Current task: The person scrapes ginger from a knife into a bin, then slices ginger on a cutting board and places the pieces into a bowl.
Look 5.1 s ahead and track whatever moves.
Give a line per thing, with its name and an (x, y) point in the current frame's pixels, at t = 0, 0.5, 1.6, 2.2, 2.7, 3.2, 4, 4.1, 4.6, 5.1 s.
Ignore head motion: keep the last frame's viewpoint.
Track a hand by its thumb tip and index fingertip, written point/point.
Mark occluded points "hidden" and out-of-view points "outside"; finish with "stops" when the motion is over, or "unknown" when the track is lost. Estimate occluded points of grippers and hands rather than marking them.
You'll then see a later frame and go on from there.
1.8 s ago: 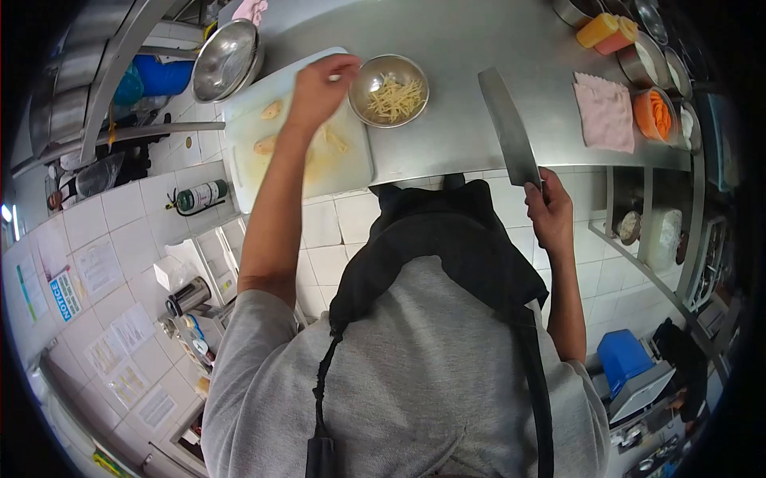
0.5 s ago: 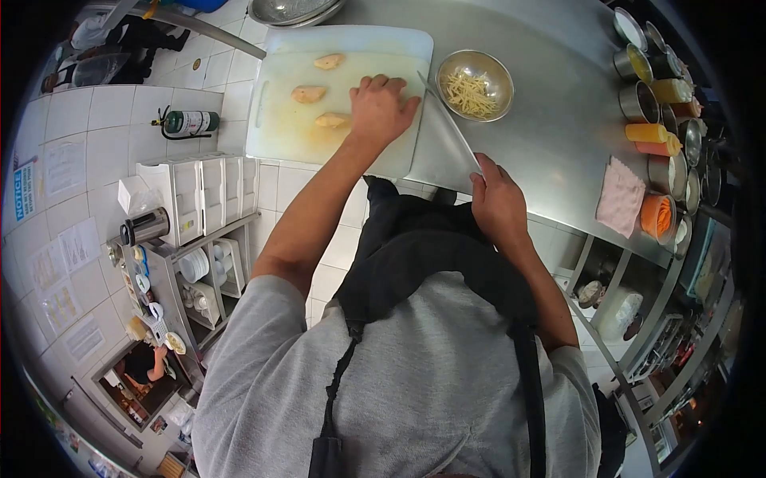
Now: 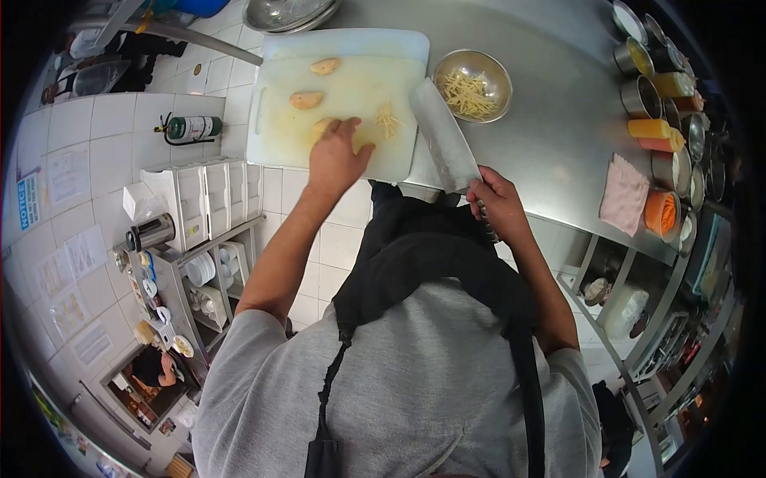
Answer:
large steel kitchen knife: (446, 143) (429, 147) (504, 131) (530, 146) (541, 147) (550, 157) (557, 153) (549, 154) (420, 139) (407, 134)
small pile of julienned ginger: (387, 121) (386, 121) (463, 80) (484, 87) hidden hidden hidden hidden hidden hidden
left hand: (365, 142)/(358, 123) (377, 142)/(371, 124) (498, 158)/(507, 122) unknown
right hand: (472, 181)/(463, 176) (454, 183)/(445, 182) (518, 174)/(512, 169) (546, 194)/(544, 199) (555, 195)/(547, 190) (559, 204)/(551, 195) (563, 206)/(556, 200) (561, 206)/(552, 203) (447, 182)/(452, 171) (405, 183)/(418, 181)

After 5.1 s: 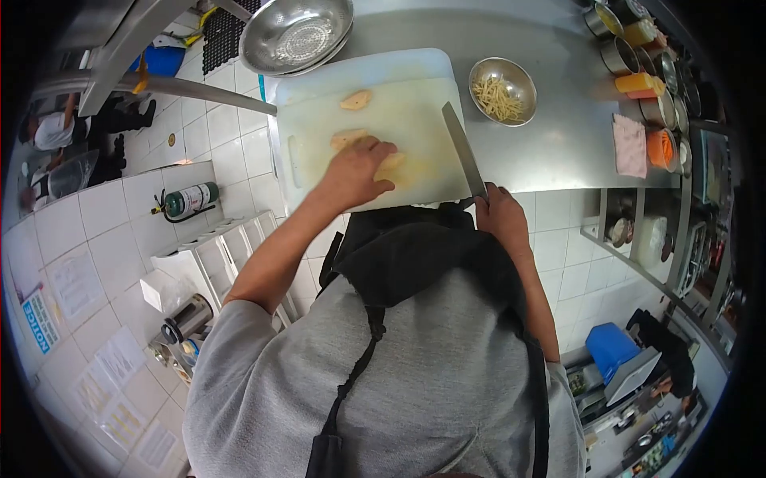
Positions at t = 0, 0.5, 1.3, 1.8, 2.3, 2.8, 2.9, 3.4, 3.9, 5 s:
large steel kitchen knife: (466, 153) (454, 154) (458, 158) (450, 163) (437, 160) (433, 167) (430, 164) (433, 167) (425, 158) (459, 144)
peeled ginger piece: (390, 159) (416, 141) (431, 143) (417, 150) (418, 151) (410, 155) (410, 152) (415, 151) (414, 152) (406, 152)
left hand: (388, 177)/(390, 155) (421, 160)/(408, 132) (433, 158)/(424, 129) (412, 163)/(404, 145) (412, 158)/(412, 140) (409, 159)/(408, 143) (410, 159)/(408, 144) (409, 157)/(406, 141) (405, 156)/(403, 142) (398, 134)/(394, 131)
right hand: (479, 198)/(487, 194) (476, 199)/(478, 184) (479, 202)/(479, 192) (473, 206)/(474, 196) (471, 216)/(467, 196) (467, 221)/(466, 204) (464, 222)/(464, 205) (464, 227)/(463, 204) (458, 214)/(460, 203) (474, 192)/(476, 174)

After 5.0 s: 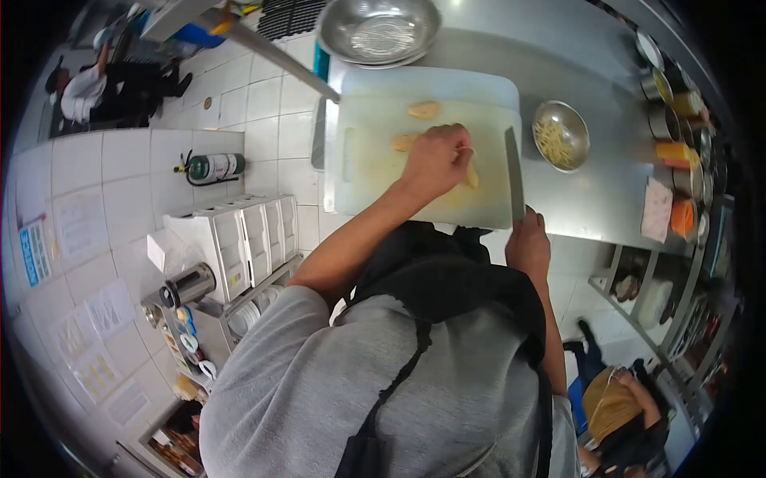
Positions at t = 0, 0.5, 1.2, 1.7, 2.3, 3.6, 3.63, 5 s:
peeled ginger piece: (470, 174) (470, 174) (502, 172) stops
left hand: (465, 154)/(462, 151) (386, 155)/(381, 143) (483, 180)/(490, 157) stops
right hand: (519, 226)/(524, 210) (521, 223)/(526, 209) (522, 231)/(528, 221) (533, 243)/(537, 232) (533, 247)/(538, 233) (529, 246)/(535, 231) (528, 245)/(534, 230) (522, 245)/(527, 226)

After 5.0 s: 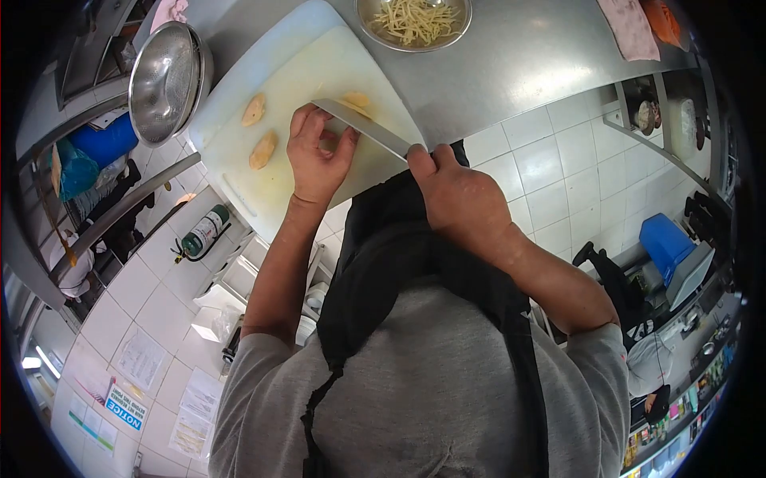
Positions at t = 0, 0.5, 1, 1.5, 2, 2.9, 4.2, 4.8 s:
large steel kitchen knife: (367, 128) (355, 116) (372, 133) (366, 127) (364, 131) (349, 113) (368, 124) (368, 123)
peeled ginger piece: (341, 122) (341, 122) (343, 121) (342, 119) (342, 120) (347, 109) (364, 104) (365, 101)
left hand: (352, 128)/(339, 111) (356, 126)/(339, 112) (351, 130)/(337, 113) (353, 128)/(338, 111) (352, 128)/(336, 111) (357, 126)/(337, 109) (347, 95)/(345, 92) (354, 94)/(349, 93)
right hand: (434, 185)/(425, 158) (423, 166)/(416, 146) (441, 197)/(438, 170) (431, 183)/(423, 160) (434, 192)/(428, 167) (414, 160)/(412, 143) (419, 171)/(413, 146) (418, 170)/(414, 149)

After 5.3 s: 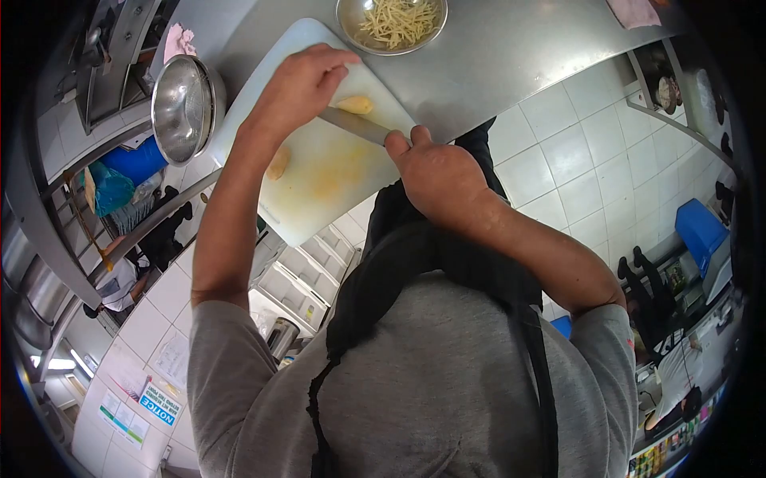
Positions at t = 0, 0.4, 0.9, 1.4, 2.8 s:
large steel kitchen knife: (357, 125) (342, 115) (359, 141) (359, 140) (361, 134)
left hand: (345, 73)/(352, 60) (328, 137)/(316, 128) (349, 139)/(337, 123) stops
right hand: (413, 168)/(411, 150) (417, 161)/(401, 138) (427, 193)/(421, 170) (432, 191)/(425, 167) (431, 180)/(426, 164)

